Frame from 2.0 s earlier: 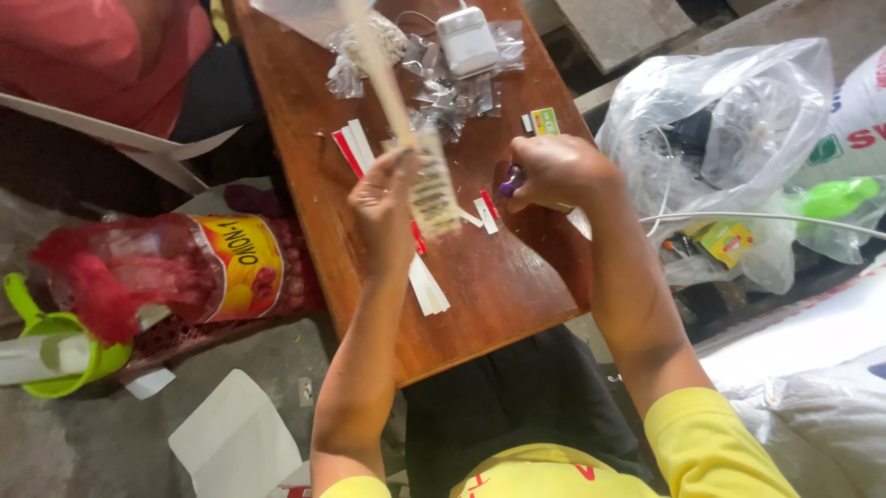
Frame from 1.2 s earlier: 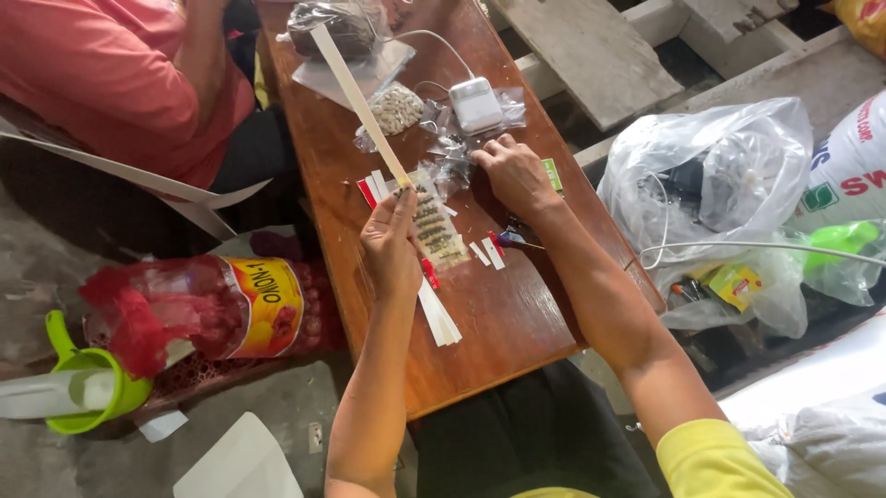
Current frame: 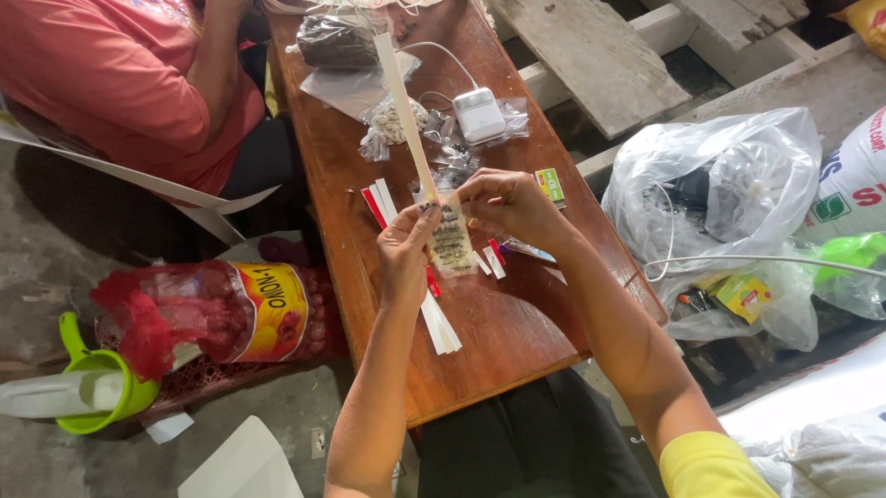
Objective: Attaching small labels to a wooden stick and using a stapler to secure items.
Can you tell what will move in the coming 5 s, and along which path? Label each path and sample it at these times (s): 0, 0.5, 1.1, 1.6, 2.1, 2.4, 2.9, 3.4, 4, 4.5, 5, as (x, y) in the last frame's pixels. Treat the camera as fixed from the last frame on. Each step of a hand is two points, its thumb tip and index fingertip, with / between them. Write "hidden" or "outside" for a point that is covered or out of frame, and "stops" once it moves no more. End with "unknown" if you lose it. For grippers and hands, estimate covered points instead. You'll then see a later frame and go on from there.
long cardboard strip with stapled sachets: (431, 191) (440, 193) (455, 195) (472, 197) (477, 203) (470, 206) (463, 202) (465, 203) (445, 197) stops
purple metal stapler: (526, 249) (526, 249) (526, 249) (526, 249) (526, 249) (526, 249) (526, 249) (526, 249) (510, 243) (501, 178) (519, 158)
small clear sachet of dark spice: (468, 202) (475, 205) (487, 177) (474, 207) (478, 216) (472, 219) (466, 216) (468, 216) (454, 209) stops
left hand: (437, 204)/(436, 201) (446, 212)/(447, 205) (462, 217)/(458, 214) (484, 231)/(476, 218) (485, 229)/(475, 212) (475, 224)/(471, 215) (471, 222)/(468, 213) (474, 223)/(470, 214) (455, 217)/(451, 214) stops
right hand: (462, 209)/(453, 202) (471, 204)/(460, 191) (491, 169)/(491, 173) (475, 199)/(473, 196) (477, 206)/(477, 205) (472, 211)/(472, 209) (481, 204)/(479, 205) (481, 203)/(479, 203) (509, 276)/(518, 223) (490, 199)/(485, 148) (506, 179)/(506, 133)

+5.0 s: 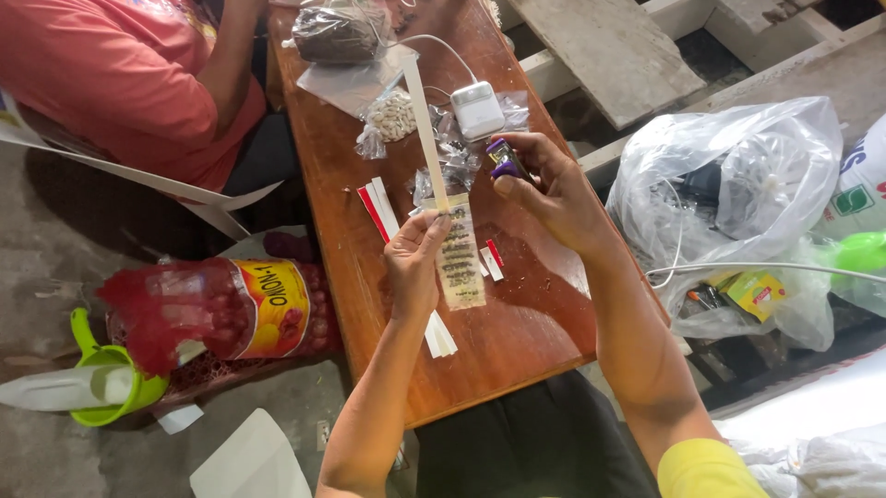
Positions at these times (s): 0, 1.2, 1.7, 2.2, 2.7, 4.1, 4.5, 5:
long cardboard strip with stapled sachets: (442, 199) (460, 214) (446, 212) (441, 213) (351, 195) (371, 193) (384, 195) (404, 200)
purple metal stapler: (507, 162) (451, 225) (418, 235) (434, 228) (495, 251) (504, 254) stops
small clear sachet of dark spice: hidden hidden hidden hidden hidden hidden (438, 157) (461, 187)
left hand: (449, 219)/(446, 213) (455, 232)/(455, 219) (442, 231)/(440, 221) (447, 231)/(446, 223) (355, 209)/(360, 210) (382, 208)/(379, 208) (384, 213)/(384, 209) (404, 217)/(405, 213)
right hand: (496, 182)/(496, 133) (454, 242)/(453, 213) (437, 238)/(445, 217) (446, 236)/(444, 197) (472, 228)/(486, 206) (427, 158)/(425, 144) (438, 155)/(435, 144) (485, 181)/(478, 183)

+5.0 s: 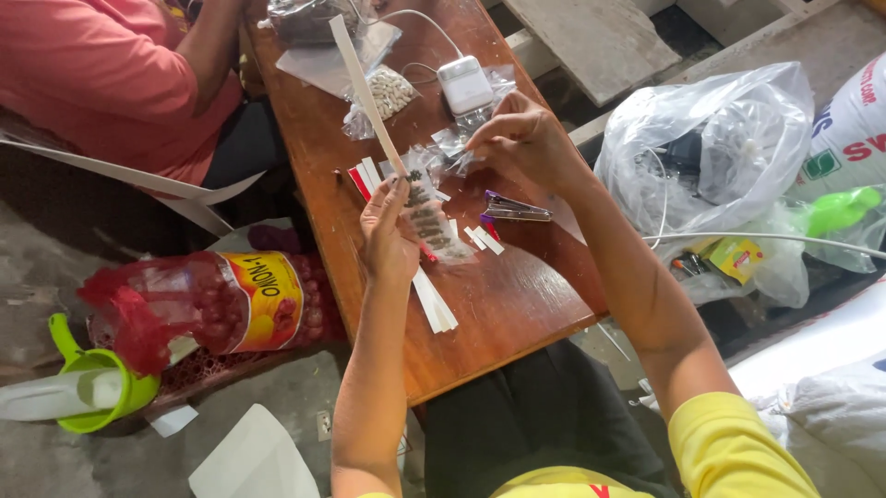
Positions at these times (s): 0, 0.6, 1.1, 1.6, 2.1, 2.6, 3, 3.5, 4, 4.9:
long cardboard strip with stapled sachets: (399, 167) (421, 170) (428, 166) (436, 173) (469, 177) (476, 179) (465, 183) (462, 184) (457, 182) (443, 183)
purple metal stapler: (515, 210) (515, 210) (515, 210) (515, 210) (515, 210) (515, 210) (515, 210) (515, 210) (515, 210) (481, 161)
small clear sachet of dark spice: (455, 151) (484, 182) (475, 167) (484, 155) (472, 188) (479, 190) (470, 196) (466, 195) (461, 194) (450, 188)
left hand: (399, 184)/(399, 182) (425, 185)/(425, 183) (436, 185)/(433, 183) (445, 184)/(443, 181) (474, 201)/(467, 188) (461, 207)/(468, 189) (472, 200)/(468, 193) (469, 201)/(465, 194) (463, 195)/(459, 189) (446, 195)/(447, 192)
right hand: (479, 143)/(472, 145) (490, 184)/(490, 175) (490, 153)/(472, 152) (494, 144)/(494, 137) (473, 174)/(473, 167) (481, 177)/(479, 178) (468, 186)/(472, 188) (463, 181)/(466, 181) (472, 178)/(470, 179) (485, 185)/(473, 154)

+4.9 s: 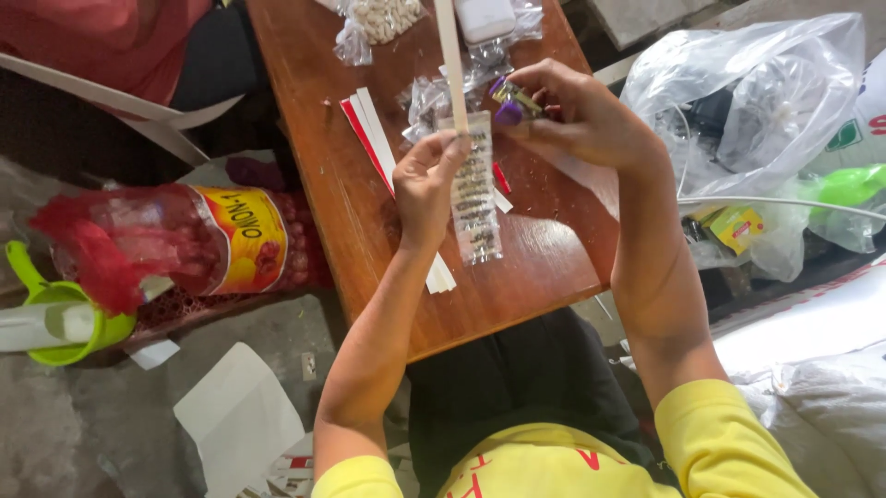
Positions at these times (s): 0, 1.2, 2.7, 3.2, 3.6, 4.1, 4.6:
long cardboard strip with stapled sachets: (461, 127) (477, 133) (410, 117) (442, 124) (457, 128) (474, 126) (484, 127)
purple metal stapler: (516, 104) (492, 130) (535, 164) stops
small clear sachet of dark spice: hidden hidden hidden (503, 69) (516, 92) (516, 101) (496, 123)
left hand: (464, 142)/(465, 138) (480, 148)/(481, 140) (410, 135)/(408, 134) (439, 141)/(443, 137) (454, 143)/(458, 138) (476, 146)/(474, 141) (493, 146)/(489, 137)
right hand: (512, 134)/(503, 94) (478, 152)/(483, 131) (493, 84)/(481, 71) (520, 92)/(501, 84) (525, 92)/(526, 64) (521, 94)/(524, 91) (505, 114)/(504, 103)

